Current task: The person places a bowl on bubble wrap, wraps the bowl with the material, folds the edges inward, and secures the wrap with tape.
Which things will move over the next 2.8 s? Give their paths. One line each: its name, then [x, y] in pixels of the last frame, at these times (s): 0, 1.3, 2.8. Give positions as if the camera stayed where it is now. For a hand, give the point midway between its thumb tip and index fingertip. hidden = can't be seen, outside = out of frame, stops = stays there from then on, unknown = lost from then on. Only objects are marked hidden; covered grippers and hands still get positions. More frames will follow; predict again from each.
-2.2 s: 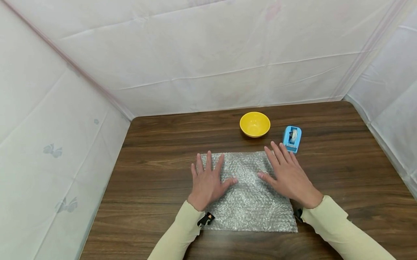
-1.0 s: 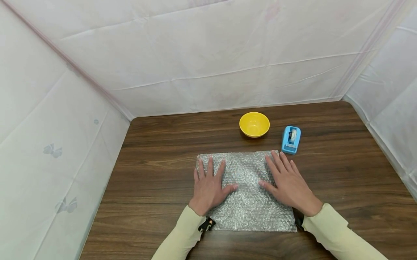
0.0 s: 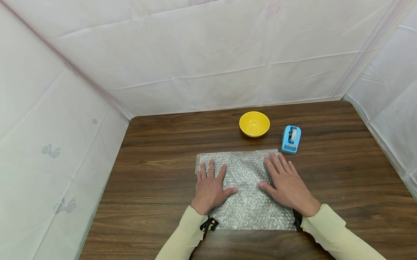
right hand: [258, 171] [264, 150] [262, 132]

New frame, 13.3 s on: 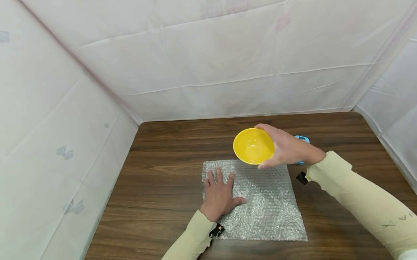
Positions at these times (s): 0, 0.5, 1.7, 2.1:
yellow bowl: [254, 146] [254, 150] [253, 161] [254, 165]
right hand: [252, 146] [252, 152] [251, 162] [251, 166]

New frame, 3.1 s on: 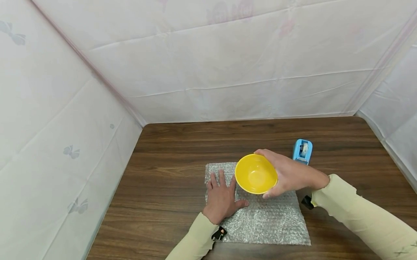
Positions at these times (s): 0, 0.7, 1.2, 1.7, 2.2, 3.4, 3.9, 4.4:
yellow bowl: [256, 174] [255, 178] [255, 181] [256, 183] [256, 187] [257, 195] stops
right hand: [253, 175] [252, 180] [252, 182] [252, 185] [252, 188] [255, 195] stops

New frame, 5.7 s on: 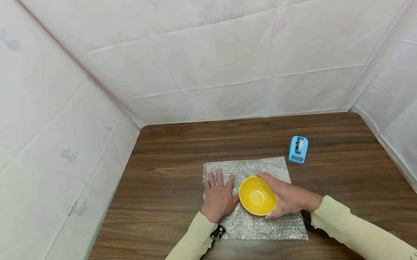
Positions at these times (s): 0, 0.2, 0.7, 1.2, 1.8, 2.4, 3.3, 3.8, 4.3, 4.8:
right hand: [255, 196] [255, 196] [255, 196] [258, 196] [264, 195] [276, 198] [286, 207] [285, 212] [289, 212] [286, 210]

